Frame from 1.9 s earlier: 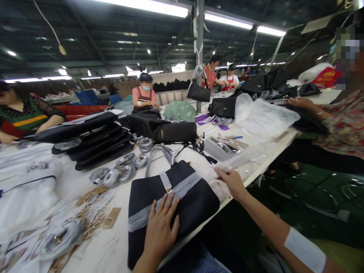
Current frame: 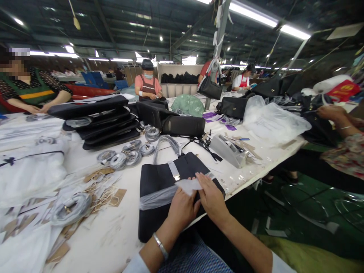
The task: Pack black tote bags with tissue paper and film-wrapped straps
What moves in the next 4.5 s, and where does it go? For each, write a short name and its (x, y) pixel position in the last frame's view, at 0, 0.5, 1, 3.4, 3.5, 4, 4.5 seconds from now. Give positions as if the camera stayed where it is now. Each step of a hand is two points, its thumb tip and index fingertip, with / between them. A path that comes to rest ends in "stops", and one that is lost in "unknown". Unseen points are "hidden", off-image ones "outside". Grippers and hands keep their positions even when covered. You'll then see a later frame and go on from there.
left hand: (200, 199)/(200, 184) (185, 195)/(193, 190) (173, 188)/(171, 178) (161, 200)/(158, 200) (160, 199)/(158, 199) (159, 198)/(156, 190) (168, 206)/(172, 192)
right hand: (199, 185)/(193, 174) (186, 195)/(187, 176) (184, 199)/(185, 178) (214, 189)/(205, 184) (211, 188)/(206, 181) (210, 188)/(202, 179) (210, 188)/(202, 179)

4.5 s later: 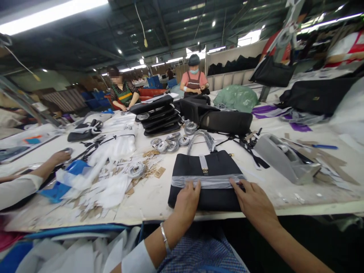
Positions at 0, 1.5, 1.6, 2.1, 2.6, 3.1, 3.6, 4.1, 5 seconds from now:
black tote bag: (207, 182) (204, 183) (203, 183) (201, 182) (204, 182) (207, 184) (208, 185) (209, 185) (193, 187)
translucent wrapping strip: (207, 181) (205, 181) (204, 181) (203, 181) (205, 181) (207, 184) (204, 184) (206, 184) (192, 185)
piece of clear tape: hidden hidden hidden (326, 171) (316, 177) (183, 182) (187, 180) (186, 177) hidden
left hand: (193, 191)/(199, 181) (204, 195)/(202, 180) (204, 195)/(202, 181) (204, 195)/(202, 181) (205, 196)/(202, 181) (209, 199)/(199, 183) (211, 199)/(201, 180) (210, 197)/(201, 180) (180, 188)/(185, 176)
right hand: (240, 191)/(231, 180) (288, 147)/(293, 151) (294, 147)/(297, 151) (328, 170)/(334, 175) (313, 176)/(317, 178) (184, 183)/(187, 184) (191, 178)/(193, 180) (188, 174)/(190, 172) (227, 200)/(227, 194)

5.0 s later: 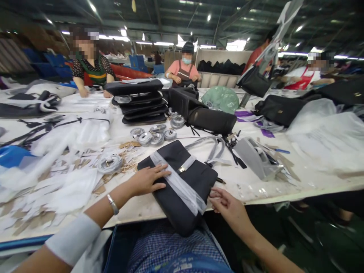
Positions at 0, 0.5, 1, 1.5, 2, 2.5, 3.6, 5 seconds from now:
black tote bag: (179, 184) (182, 185) (183, 174) (187, 180) (185, 178) stops
left hand: (164, 186)/(171, 173) (172, 177)/(168, 167) (175, 173)/(172, 172) (180, 179)/(173, 169) stops
right hand: (213, 198)/(212, 191) (188, 194)/(183, 188) (187, 182)/(183, 181) (170, 166)/(163, 167) (166, 167)/(165, 168) (163, 167)/(160, 165) (160, 162)/(156, 161) (160, 164)/(156, 162)

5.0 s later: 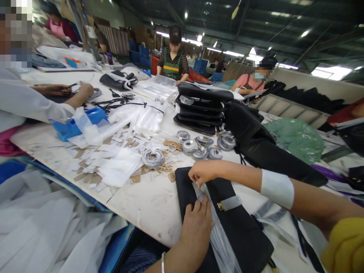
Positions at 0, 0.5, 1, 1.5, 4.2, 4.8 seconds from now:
black tote bag: (221, 223) (216, 223) (211, 216) (211, 216) hidden (209, 223)
translucent wrapping strip: (214, 223) (215, 223) (212, 217) (213, 219) hidden (206, 221)
piece of clear tape: (197, 184) (260, 218) hidden hidden hidden hidden
piece of clear tape: hidden hidden hidden hidden outside (288, 255)
left hand: (215, 222)/(209, 200) (210, 220)/(210, 202) stops
right hand: (200, 188)/(196, 183) (270, 229)/(238, 197) unknown

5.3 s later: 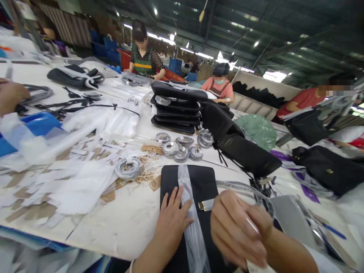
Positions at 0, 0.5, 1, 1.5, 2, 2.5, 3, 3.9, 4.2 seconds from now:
black tote bag: (192, 216) (197, 219) (192, 223) (194, 218) (196, 219) (197, 218) (199, 219) (208, 250) (208, 242)
translucent wrapping strip: (192, 216) (193, 219) (192, 223) (189, 218) (190, 219) (190, 217) (191, 217) (205, 235) (205, 235)
piece of clear tape: (253, 227) (212, 206) (194, 198) (185, 193) (182, 186) (182, 162) (181, 167) hidden hidden
left hand: (190, 217)/(191, 201) (188, 215)/(191, 202) (190, 216)/(191, 201) (193, 220)/(191, 201) (194, 220)/(192, 201) (192, 219)/(192, 202) (191, 219)/(192, 201) (180, 188)/(181, 171) (177, 177)/(175, 166)

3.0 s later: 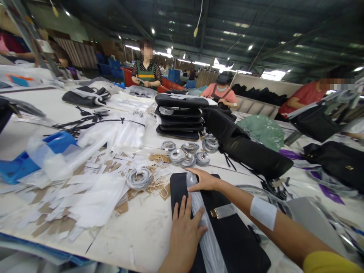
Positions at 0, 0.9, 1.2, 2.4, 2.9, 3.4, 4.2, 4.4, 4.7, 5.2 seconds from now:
black tote bag: (213, 227) (227, 259) (226, 252) (258, 245) (258, 245) (258, 245) (255, 233) (258, 231) (257, 228) (260, 225)
translucent wrapping strip: (205, 225) (254, 239) stops
white padding sheet: hidden hidden hidden hidden outside outside (311, 211) (287, 204) (297, 207) (299, 207)
left hand: (205, 228)/(204, 209) (191, 196)/(190, 179) (187, 185)/(184, 173) outside outside outside (284, 225)/(278, 217) (285, 227)/(281, 219) (283, 225)/(280, 218) (288, 227)/(283, 219)
right hand: (190, 192)/(186, 169) outside/(257, 258) outside/(252, 243) unknown

